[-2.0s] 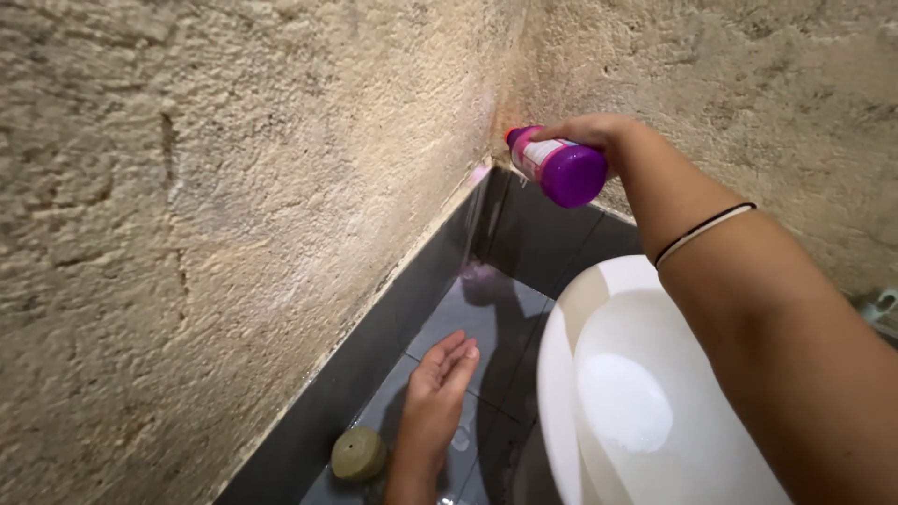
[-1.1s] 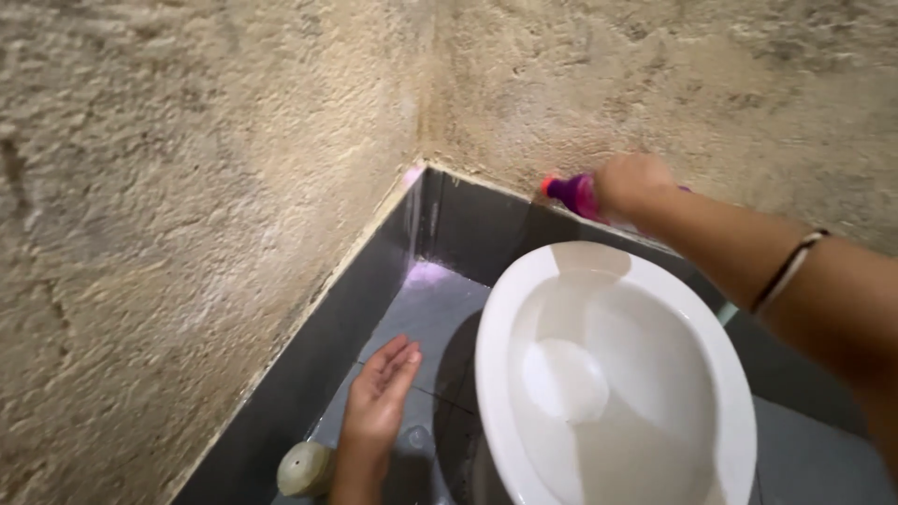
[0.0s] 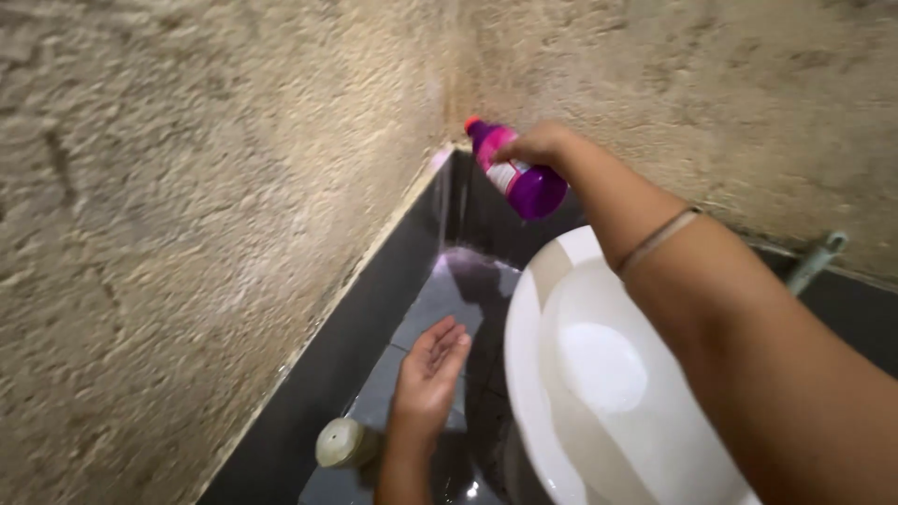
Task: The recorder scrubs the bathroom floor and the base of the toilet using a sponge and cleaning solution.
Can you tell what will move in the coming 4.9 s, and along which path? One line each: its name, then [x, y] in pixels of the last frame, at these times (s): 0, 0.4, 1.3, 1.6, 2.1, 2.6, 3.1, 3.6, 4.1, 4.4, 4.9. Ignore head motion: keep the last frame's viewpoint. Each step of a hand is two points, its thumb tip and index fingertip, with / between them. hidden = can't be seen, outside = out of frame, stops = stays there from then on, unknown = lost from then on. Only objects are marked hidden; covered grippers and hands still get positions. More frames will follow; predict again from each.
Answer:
purple cleaner bottle with orange cap: [515, 170] [503, 153] [495, 138] [498, 158] [474, 216] [474, 176] [438, 266] [364, 298] [442, 185] [377, 291] [334, 336]
left hand: [462, 341]/[451, 321] [455, 337]/[445, 318] [451, 336]/[439, 316] [448, 332]/[437, 314] [426, 330]/[419, 312] [427, 327]/[417, 309] [341, 334]/[331, 327] [231, 384]/[285, 374] [241, 387]/[298, 375] [237, 386]/[298, 375] [105, 461]/[214, 428]
right hand: [493, 160]/[512, 165] [501, 157]/[516, 135] [495, 134]/[498, 126] [502, 151]/[511, 138] [468, 192]/[458, 198] [478, 150]/[462, 160] [420, 256]/[437, 240] [381, 326]/[369, 278] [454, 199]/[455, 170] [402, 309]/[391, 270] [359, 344]/[342, 319]

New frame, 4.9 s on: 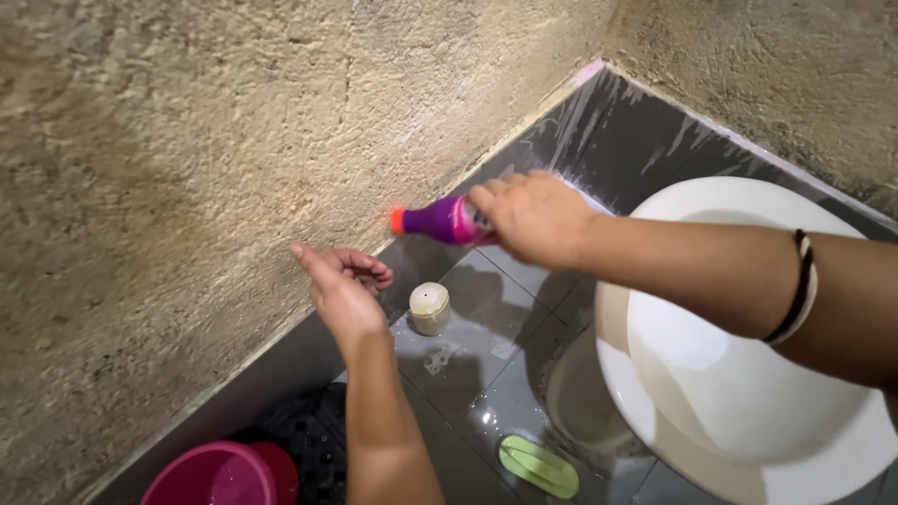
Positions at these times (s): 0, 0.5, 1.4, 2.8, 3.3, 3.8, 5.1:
purple cleaner bottle with orange cap: [474, 222] [594, 130] [661, 123] outside outside outside outside
left hand: [291, 251]/[362, 262] [302, 246]/[371, 262] [477, 252]/[479, 272] outside outside outside outside
right hand: [493, 236]/[486, 208] [612, 143]/[610, 114] [680, 144]/[678, 117] outside outside outside outside

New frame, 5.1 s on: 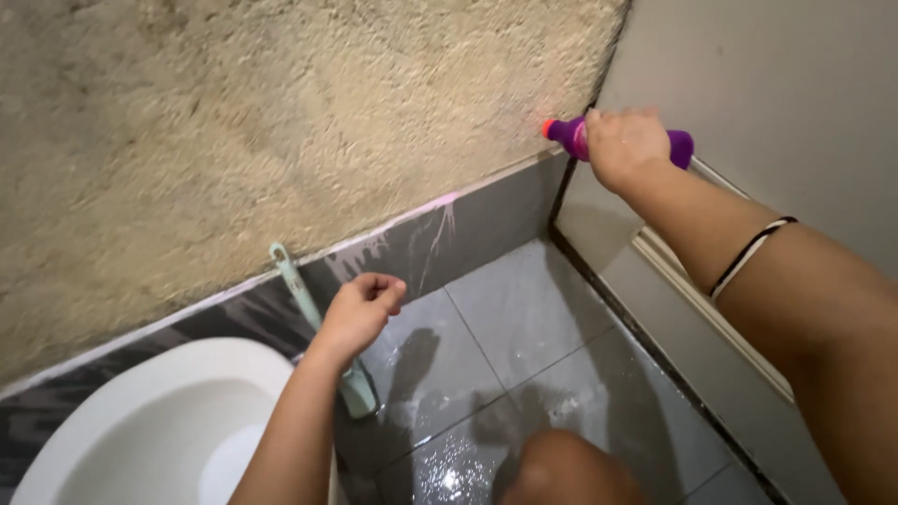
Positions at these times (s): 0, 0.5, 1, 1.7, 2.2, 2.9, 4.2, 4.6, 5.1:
purple cleaner bottle with orange cap: [600, 140] [648, 127] [571, 142] [577, 156] [592, 141] [413, 192] [615, 151] [568, 173] [328, 267]
left hand: [401, 284]/[398, 287] [429, 273]/[425, 277] [397, 282]/[396, 283] [393, 286]/[393, 288] [390, 292]/[390, 293] [366, 293]/[368, 296] [362, 299]/[366, 299] [346, 288]/[350, 286] [267, 352]/[271, 335]
right hand: [600, 136]/[602, 131] [643, 119]/[643, 114] [577, 140]/[575, 131] [577, 154]/[575, 144] [589, 136]/[590, 132] [417, 196]/[413, 185] [597, 146]/[603, 144] [579, 176]/[576, 166] [319, 251]/[329, 265]

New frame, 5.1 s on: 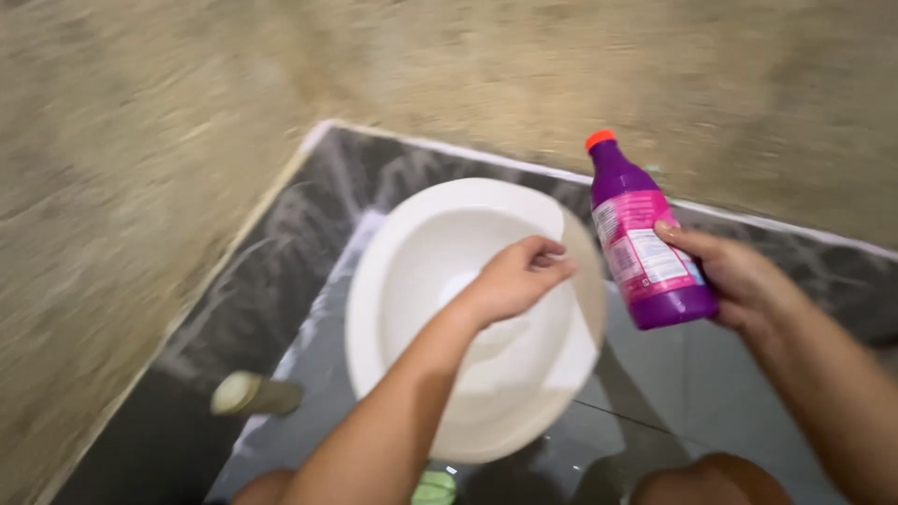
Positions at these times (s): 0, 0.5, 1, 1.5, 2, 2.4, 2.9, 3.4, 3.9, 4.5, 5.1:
purple cleaner bottle with orange cap: [645, 241] [377, 262] [174, 485] [283, 265] [178, 403] [91, 496] outside outside outside [21, 471] [51, 429]
left hand: [572, 267]/[563, 256] [340, 275]/[351, 261] [182, 490]/[213, 456] [249, 374]/[283, 364] [213, 447]/[245, 408] [221, 466]/[243, 435] outside outside outside outside outside
right hand: [661, 225]/[640, 240] [362, 241]/[367, 263] outside/[191, 462] [281, 282]/[302, 247] [190, 419]/[198, 378] [133, 488]/[118, 465] outside outside outside [57, 452]/[54, 433] [89, 423]/[81, 400]

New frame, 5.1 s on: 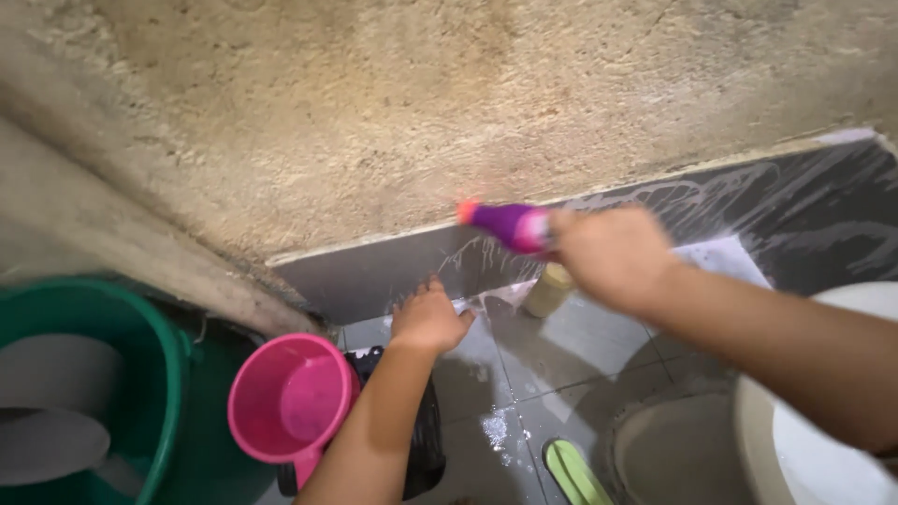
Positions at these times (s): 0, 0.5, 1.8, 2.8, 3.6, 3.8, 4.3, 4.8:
purple cleaner bottle with orange cap: [540, 231] [304, 252] [376, 230] [427, 220] [804, 215] [848, 244] outside outside
left hand: [473, 310]/[429, 272] [351, 280]/[345, 264] [389, 337]/[385, 337] [396, 331]/[393, 329] [534, 280]/[512, 244] [651, 256]/[625, 222] [827, 324]/[792, 285] outside
right hand: [563, 253]/[569, 233] [330, 254]/[329, 243] [401, 243]/[401, 242] [442, 232]/[434, 231] [802, 222]/[852, 198] [842, 254]/[893, 230] outside outside

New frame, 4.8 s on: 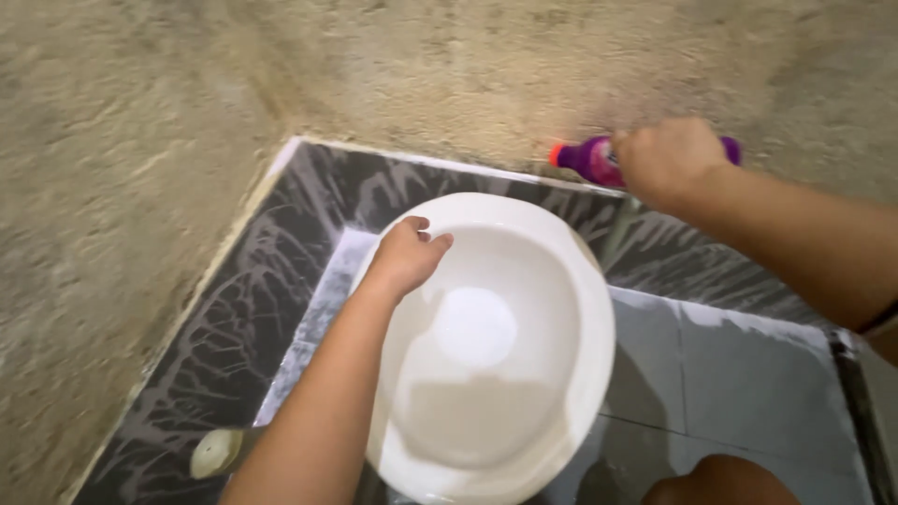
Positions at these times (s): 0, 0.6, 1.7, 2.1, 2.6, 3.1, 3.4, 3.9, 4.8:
purple cleaner bottle with orange cap: [624, 159] [602, 157] [250, 360] outside outside outside outside outside outside
left hand: [448, 238]/[421, 222] [451, 249]/[424, 236] [302, 379]/[266, 339] outside/[155, 491] outside outside outside outside outside
right hand: [624, 147]/[636, 154] [599, 155]/[600, 155] [304, 403]/[289, 331] outside/[161, 488] outside outside outside outside outside

